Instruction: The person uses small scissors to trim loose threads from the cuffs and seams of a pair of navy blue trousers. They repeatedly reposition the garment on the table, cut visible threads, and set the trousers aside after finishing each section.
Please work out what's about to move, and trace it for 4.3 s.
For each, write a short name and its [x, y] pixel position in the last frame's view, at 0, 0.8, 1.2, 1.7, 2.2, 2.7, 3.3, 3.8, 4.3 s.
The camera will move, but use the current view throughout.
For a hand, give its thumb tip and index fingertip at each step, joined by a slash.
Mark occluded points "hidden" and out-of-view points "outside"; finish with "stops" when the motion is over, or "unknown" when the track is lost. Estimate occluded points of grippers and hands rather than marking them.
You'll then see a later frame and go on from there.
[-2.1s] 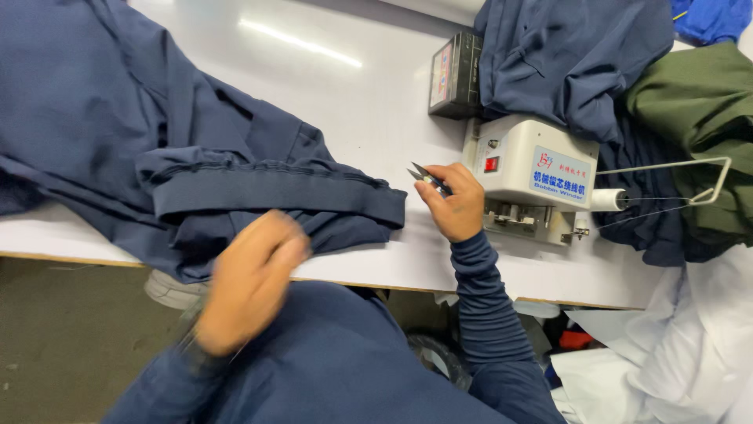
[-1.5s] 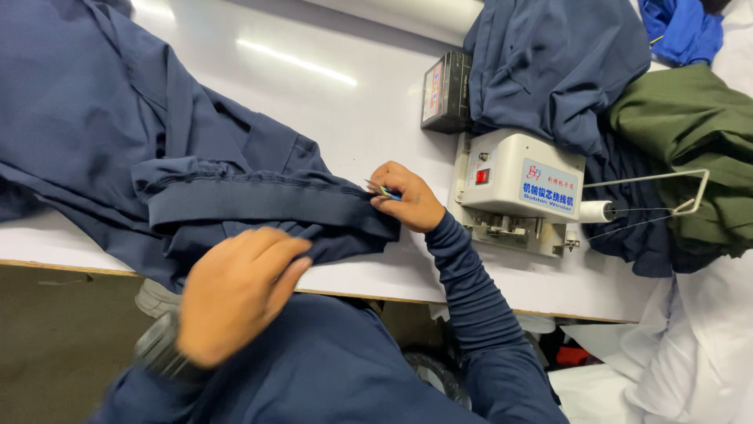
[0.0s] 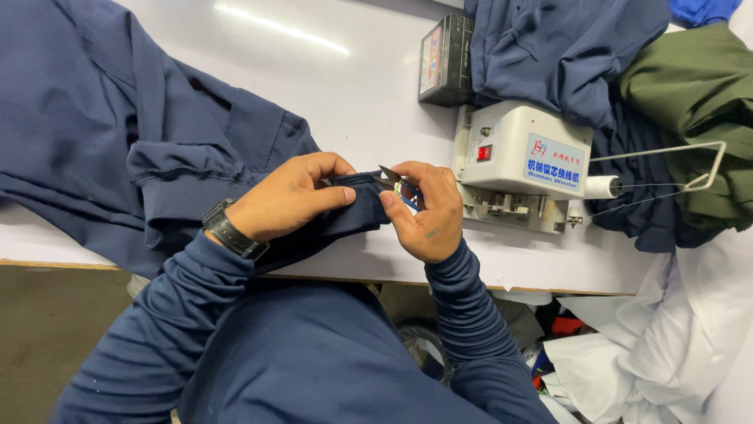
small thread snips: [400, 187] [384, 187] [383, 187] [396, 185] [388, 193] [396, 187] [385, 193] stops
left hand: [351, 194]/[357, 188] [356, 198]/[362, 192] [356, 198]/[362, 193] [337, 173]/[348, 181] [342, 177]/[350, 180] [345, 178]/[352, 181] [348, 185]/[353, 182] [347, 187]/[354, 181] [340, 177]/[350, 182]
right hand: [385, 193]/[396, 168] [383, 197]/[388, 177] [381, 195]/[388, 176] [385, 189]/[395, 170] [374, 195]/[389, 180] [381, 190]/[399, 174] [374, 196]/[390, 180] [376, 197]/[393, 181] [369, 195]/[388, 181]

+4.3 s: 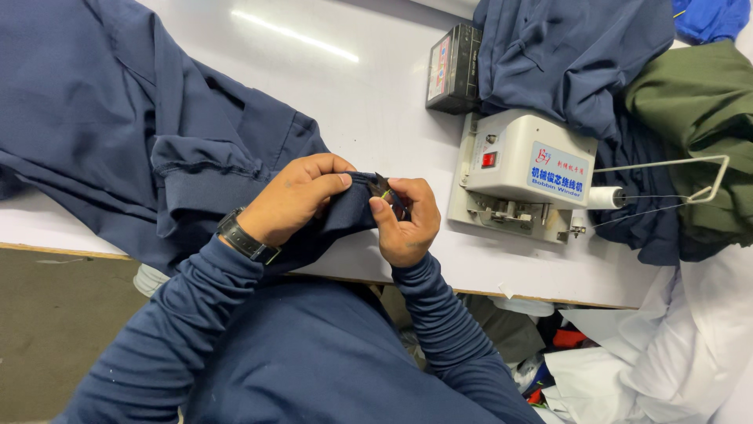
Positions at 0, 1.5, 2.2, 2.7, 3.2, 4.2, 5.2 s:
small thread snips: [387, 194] [391, 198] [394, 197] [395, 198] [413, 187] [400, 174] [397, 207]
left hand: [346, 178]/[356, 184] [348, 175]/[363, 180] [354, 176]/[368, 185] [355, 177]/[369, 186] [346, 173]/[354, 184] [360, 216]/[371, 165] [359, 212]/[369, 162]
right hand: [374, 197]/[393, 184] [381, 199]/[395, 185] [382, 198]/[396, 185] [383, 199]/[395, 187] [399, 194]/[407, 160] [395, 184]/[388, 177] [389, 215]/[396, 193]

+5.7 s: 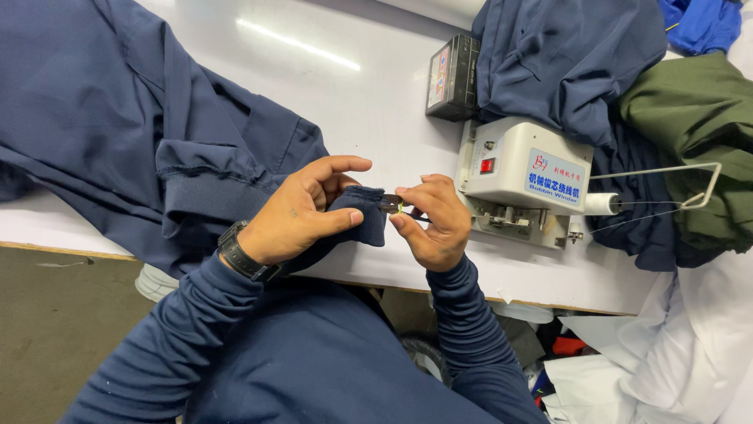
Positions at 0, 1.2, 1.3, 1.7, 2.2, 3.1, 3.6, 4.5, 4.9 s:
small thread snips: [400, 206] [397, 206] [397, 206] [398, 205] [402, 204] [417, 196] [396, 199] [430, 170] [393, 199]
left hand: [359, 216]/[370, 166] [362, 215]/[372, 164] [362, 215]/[372, 163] [364, 215]/[374, 163] [366, 215]/[377, 164] [368, 213]/[376, 162] [357, 212]/[369, 160] [351, 201]/[360, 159] [346, 193]/[354, 156]
right hand: [390, 216]/[402, 193] [387, 213]/[401, 194] [386, 212]/[400, 195] [391, 212]/[404, 197] [390, 211]/[406, 194] [403, 199]/[421, 180] [380, 191]/[385, 188] [410, 162]/[399, 169] [383, 204]/[392, 187]

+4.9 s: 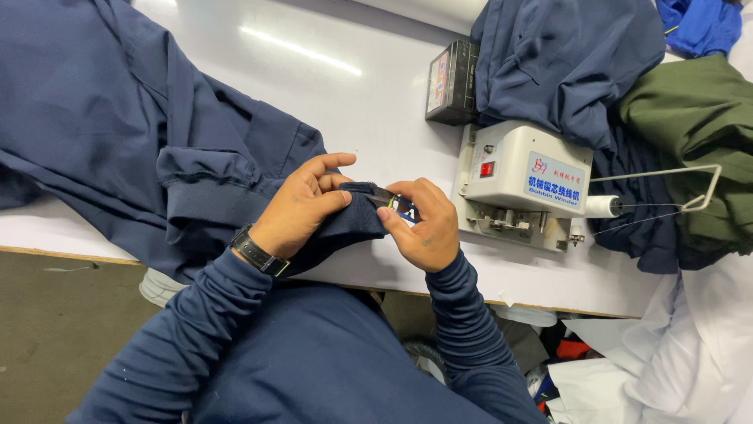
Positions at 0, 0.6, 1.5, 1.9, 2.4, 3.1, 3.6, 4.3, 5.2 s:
small thread snips: [393, 203] [396, 198] [380, 215] stops
left hand: [347, 197]/[355, 160] [326, 206]/[346, 166] [333, 219]/[350, 174] [336, 220]/[353, 174] [337, 219]/[355, 174] [339, 219]/[357, 173] [339, 218]/[357, 172] [340, 217]/[359, 172] [338, 212]/[351, 167]
right hand: [384, 208]/[392, 191] [372, 212]/[374, 184] [377, 227]/[372, 207] [376, 227]/[372, 210] [378, 229]/[374, 210] [382, 228]/[379, 210] [382, 229]/[378, 211] [381, 228]/[378, 213] [372, 226]/[382, 202]

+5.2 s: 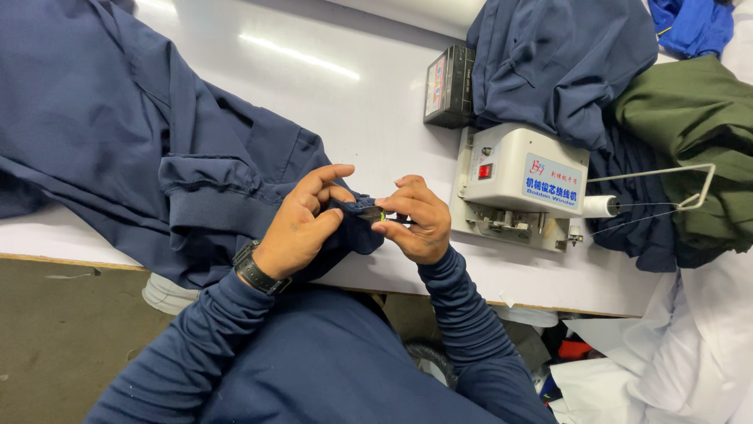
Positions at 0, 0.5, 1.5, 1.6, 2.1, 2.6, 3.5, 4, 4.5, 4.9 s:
small thread snips: [384, 216] [384, 215] [386, 214] [387, 214] [411, 196] [423, 225] [319, 210] [363, 207] [402, 224] [410, 216]
navy blue trousers: [187, 144] [187, 144] [186, 144] [185, 144] [186, 143] [150, 132] [129, 132] [126, 143] [169, 143] [164, 130]
left hand: [338, 215]/[351, 171] [338, 215]/[351, 169] [341, 217]/[353, 171] [341, 216]/[354, 170] [344, 214]/[350, 166] [240, 249]/[230, 217] [234, 201]/[224, 192] [221, 204]/[245, 205] [200, 255]/[162, 216] [194, 239]/[157, 212]
right hand: [372, 229]/[382, 205] [372, 225]/[382, 202] [375, 226]/[386, 203] [375, 224]/[385, 204] [403, 206]/[403, 183] [401, 226]/[404, 204] [318, 215]/[311, 196] [353, 207]/[351, 188] [388, 234]/[399, 205] [391, 222]/[402, 192]

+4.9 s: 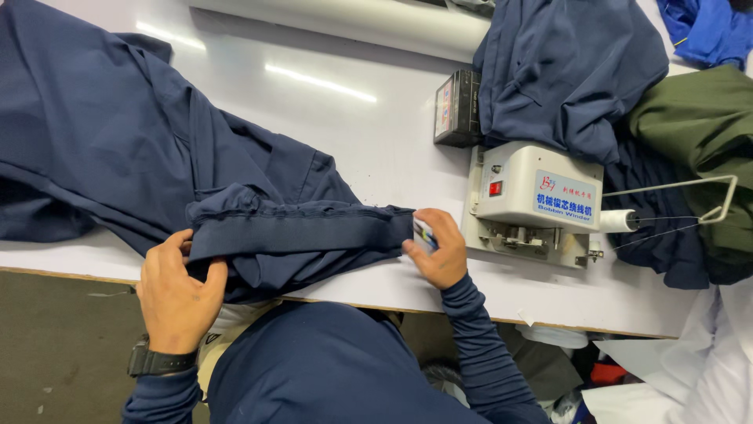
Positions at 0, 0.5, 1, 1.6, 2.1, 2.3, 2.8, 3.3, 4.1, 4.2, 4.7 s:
small thread snips: [424, 233] [380, 262] [379, 289] [387, 301] [390, 307] [421, 288] [390, 264] [389, 260] [378, 275] stops
navy blue trousers: [194, 159] [192, 163] [215, 167] [212, 177] [214, 173] [213, 175] [211, 181] stops
left hand: [219, 258]/[187, 233] [275, 264]/[252, 231] [318, 273]/[321, 267] [344, 286]/[335, 276] [351, 229]/[347, 214] [349, 242]/[345, 230] [344, 270]/[341, 262] stops
right hand: [406, 240]/[416, 210] [375, 249]/[373, 245] [383, 273]/[374, 266] [374, 288]/[381, 279] [378, 296]/[385, 284] [398, 271]/[404, 261] [377, 268]/[379, 250] [382, 271]/[389, 244] [371, 281]/[379, 262] stops

